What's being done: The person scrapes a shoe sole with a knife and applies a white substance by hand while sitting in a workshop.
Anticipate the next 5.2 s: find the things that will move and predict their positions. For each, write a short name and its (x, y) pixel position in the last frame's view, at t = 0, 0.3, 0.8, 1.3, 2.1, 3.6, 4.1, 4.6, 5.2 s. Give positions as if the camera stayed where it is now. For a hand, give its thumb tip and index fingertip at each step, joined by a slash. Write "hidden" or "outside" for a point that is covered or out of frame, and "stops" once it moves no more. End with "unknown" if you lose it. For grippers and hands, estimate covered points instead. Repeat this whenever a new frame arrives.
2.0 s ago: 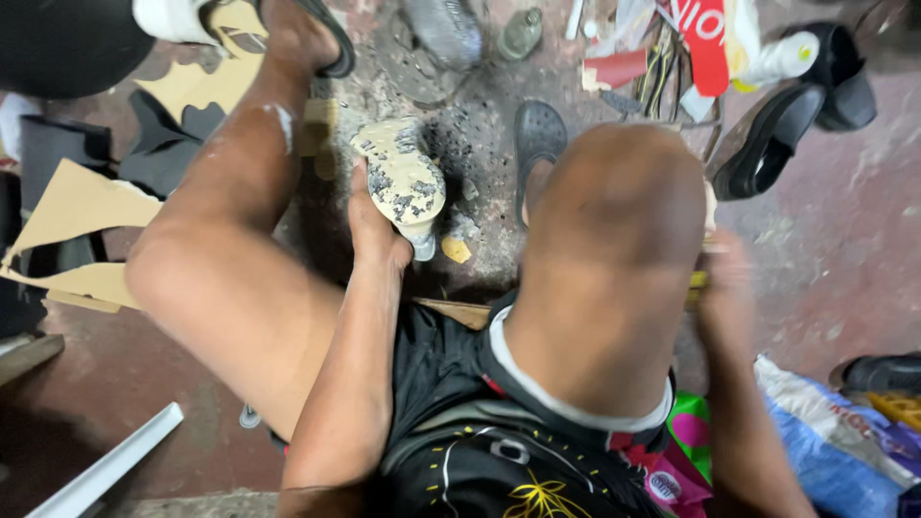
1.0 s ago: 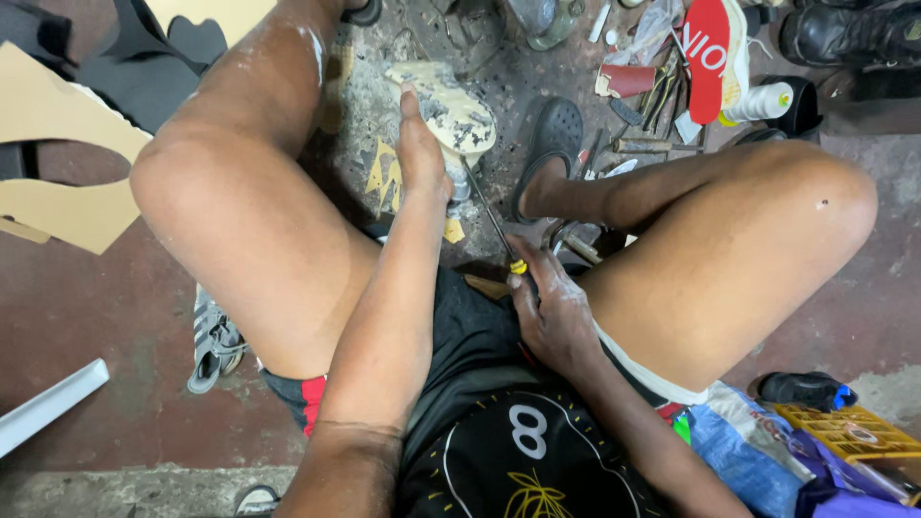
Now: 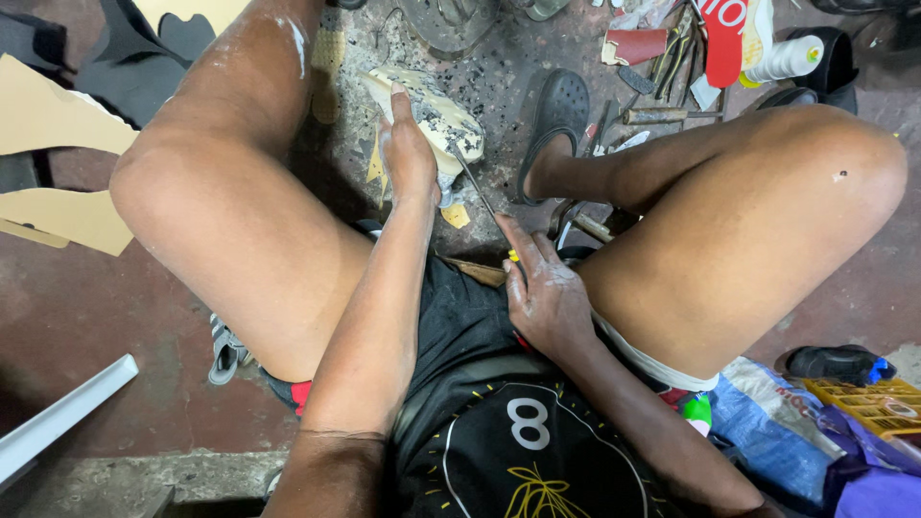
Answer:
grey sneaker with worn cream sole: (429, 118) (429, 132) (428, 122) (422, 105) (425, 101) (449, 100) (425, 97) (416, 104) (430, 88)
screwdriver with yellow and black handle: (501, 233) (487, 247) (504, 249) (505, 248) (508, 246) (508, 242) stops
left hand: (393, 89)/(405, 94) (403, 105)/(399, 112) (400, 109)/(412, 101) (388, 98)/(406, 85) (390, 94)/(407, 83) (414, 93)/(419, 83) (405, 107)/(406, 101) (423, 118)/(416, 118) (445, 130)/(430, 116)
right hand: (509, 267)/(502, 213) (490, 278)/(491, 217) (511, 273)/(505, 226) (508, 273)/(501, 225) (512, 271)/(504, 225) (506, 261)/(499, 212) (506, 270)/(498, 220) (501, 266)/(498, 212) (504, 253)/(497, 208)

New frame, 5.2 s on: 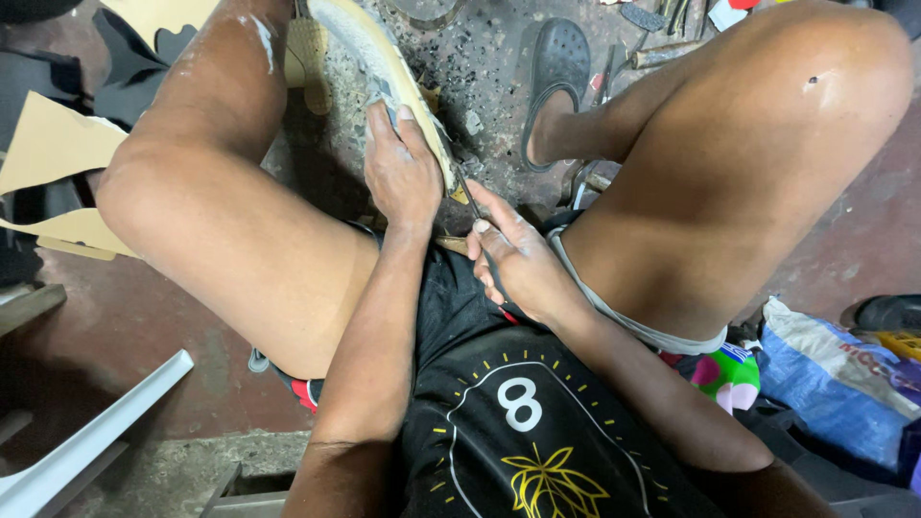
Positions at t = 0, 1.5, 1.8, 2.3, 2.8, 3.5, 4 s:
grey sneaker with worn cream sole: (380, 69) (386, 89) (383, 92) (379, 92) (380, 98) (385, 87) (367, 89)
screwdriver with yellow and black handle: (476, 216) (475, 229) (475, 236) (478, 238) (472, 228) (470, 227) (471, 235)
left hand: (402, 110)/(388, 99) (357, 97)/(370, 87) (355, 97)/(366, 90) (352, 99)/(366, 93) (361, 103)/(359, 97) (374, 101)/(374, 97) (348, 104)/(357, 100)
right hand: (478, 231)/(468, 184) (481, 255)/(464, 202) (482, 260)/(464, 209) (485, 262)/(467, 210) (479, 256)/(463, 200) (471, 244)/(456, 194) (476, 259)/(458, 204)

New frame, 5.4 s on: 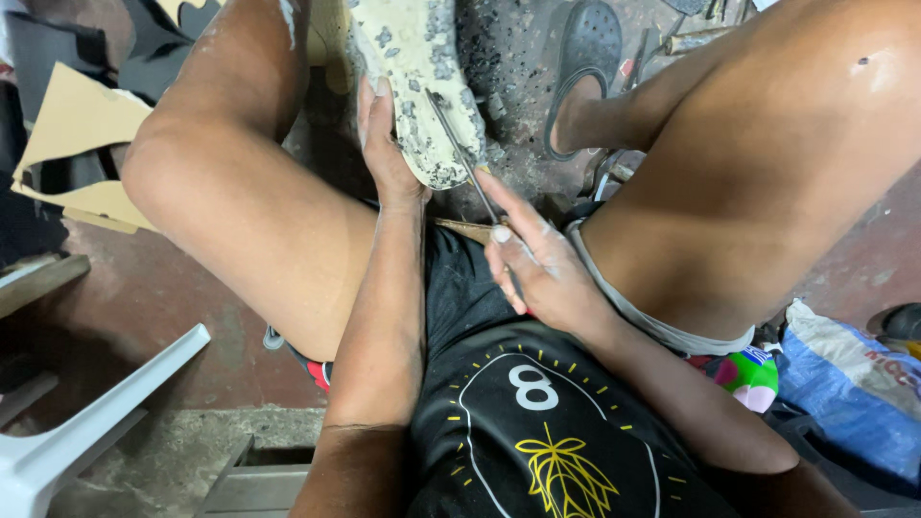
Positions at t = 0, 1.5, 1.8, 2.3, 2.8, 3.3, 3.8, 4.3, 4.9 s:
grey sneaker with worn cream sole: (417, 79) (322, 85) (304, 73) (312, 69) (339, 71) (366, 79) (360, 73) (364, 65) (353, 75)
screwdriver with yellow and black handle: (488, 206) (498, 197) (477, 217) (465, 212) (467, 210) (470, 224) (491, 237) (497, 232) (481, 228)
left hand: (379, 85)/(392, 56) (256, 113)/(286, 57) (239, 89)/(272, 35) (247, 78)/(269, 39) (291, 78)/(314, 42) (323, 79)/(359, 59) (311, 76)/(329, 37) (335, 79)/(338, 53) (302, 96)/(335, 58)
right hand: (494, 238)/(480, 177) (499, 228)/(487, 177) (491, 248)/(472, 195) (492, 250)/(466, 202) (484, 251)/(464, 196) (490, 262)/(464, 207) (499, 266)/(477, 207) (494, 262)/(483, 203) (488, 256)/(469, 196)

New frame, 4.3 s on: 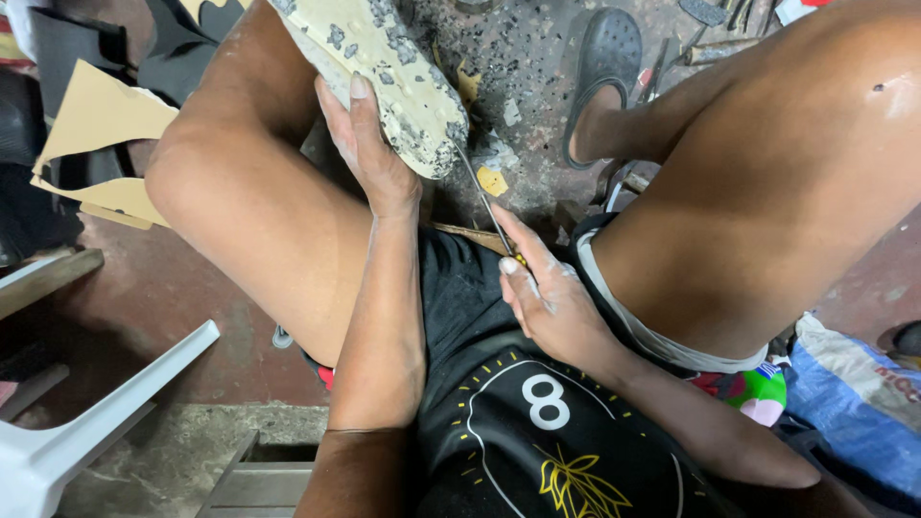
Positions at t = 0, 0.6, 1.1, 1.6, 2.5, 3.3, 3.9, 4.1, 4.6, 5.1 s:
grey sneaker with worn cream sole: (383, 72) (371, 80) (375, 81) (390, 75) (391, 81) (402, 90) (395, 90) (402, 90) (414, 79) (382, 79)
screwdriver with yellow and black handle: (508, 242) (493, 237) (508, 224) (497, 234) (499, 247) (494, 256) (490, 259) (492, 257) (523, 241) (508, 239)
left hand: (354, 86)/(358, 58) (320, 100)/(354, 63) (342, 103)/(361, 62) (355, 96)/(384, 60) (366, 116)/(393, 75) (355, 125)/(389, 83) (359, 124)/(390, 86) (369, 126)/(397, 89) (403, 128)/(436, 98) (365, 126)/(400, 78)
right hand: (504, 271)/(495, 212) (498, 265)/(481, 205) (501, 250)/(496, 186) (504, 265)/(490, 203) (502, 279)/(489, 219) (502, 290)/(484, 231) (501, 296)/(488, 231) (499, 293)/(489, 227) (531, 276)/(517, 215) (529, 282)/(512, 224)

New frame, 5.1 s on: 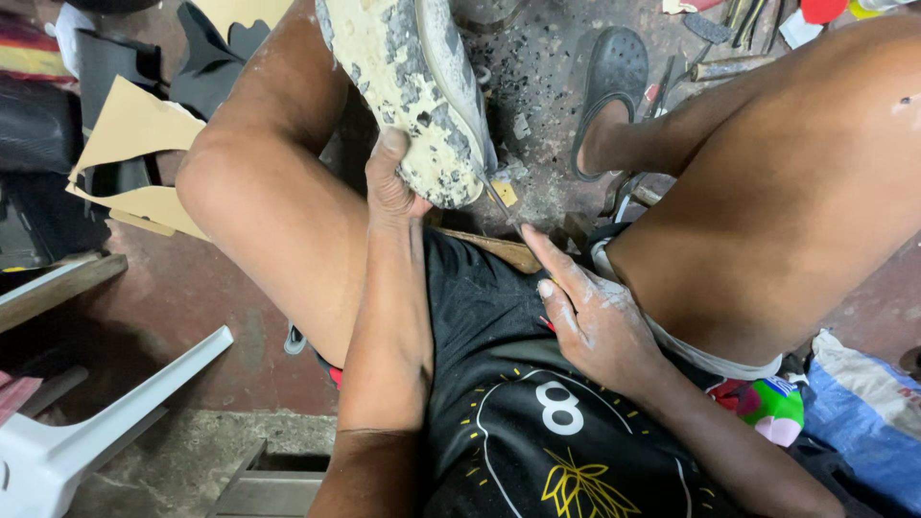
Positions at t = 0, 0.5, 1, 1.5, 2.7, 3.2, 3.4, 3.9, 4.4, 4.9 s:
grey sneaker with worn cream sole: (409, 86) (427, 93) (483, 103) (415, 85) (449, 106) (425, 99) (426, 101) (442, 107) (436, 104) (451, 111)
screwdriver with yellow and black handle: (527, 242) (534, 241) (559, 238) (534, 241) (568, 226) (543, 241) (539, 241) (554, 242) (555, 251) (551, 244)
left hand: (392, 130)/(425, 87) (438, 147)/(448, 102) (488, 161)/(487, 113) (402, 112)/(424, 85) (433, 154)/(462, 113) (430, 151)/(426, 92) (439, 157)/(432, 100) (455, 158)/(450, 108) (440, 165)/(446, 107) (454, 174)/(463, 125)
right hand: (546, 285)/(531, 227) (546, 277)/(534, 220) (556, 264)/(552, 202) (547, 280)/(535, 223) (570, 254)/(560, 206) (560, 286)/(547, 234) (558, 284)/(545, 230) (554, 268)/(545, 211) (560, 282)/(548, 225) (553, 273)/(541, 212)

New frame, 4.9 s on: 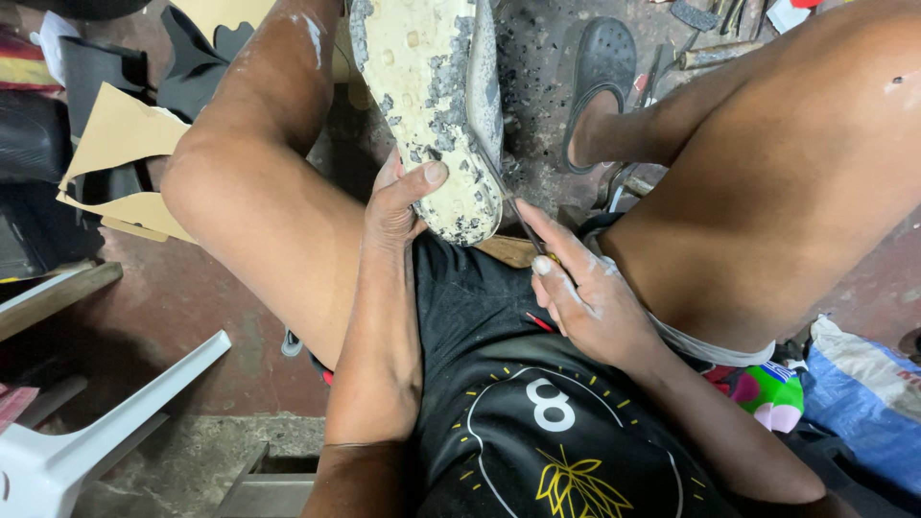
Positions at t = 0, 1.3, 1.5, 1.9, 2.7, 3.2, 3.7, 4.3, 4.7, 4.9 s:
grey sneaker with worn cream sole: (429, 107) (396, 88) (401, 91) (420, 97) (413, 95) (379, 87) (418, 101) (411, 100) (418, 101) (440, 101)
screwdriver with yellow and black handle: (535, 237) (502, 223) (502, 223) (502, 210) (504, 208) (498, 213) (513, 211) (509, 211) (502, 202) (514, 187)
left hand: (434, 170)/(443, 121) (375, 92)/(395, 64) (387, 103)/(404, 71) (412, 115)/(419, 85) (406, 112)/(413, 83) (372, 107)/(389, 75) (437, 135)/(440, 103) (407, 115)/(414, 84) (433, 125)/(430, 96) (462, 133)/(456, 105)
right hand: (538, 266)/(524, 206) (513, 250)/(496, 195) (508, 246)/(493, 190) (501, 230)/(491, 172) (503, 229)/(491, 167) (512, 247)/(492, 189) (515, 230)/(500, 169) (514, 241)/(497, 185) (506, 223)/(495, 162) (516, 207)/(510, 146)

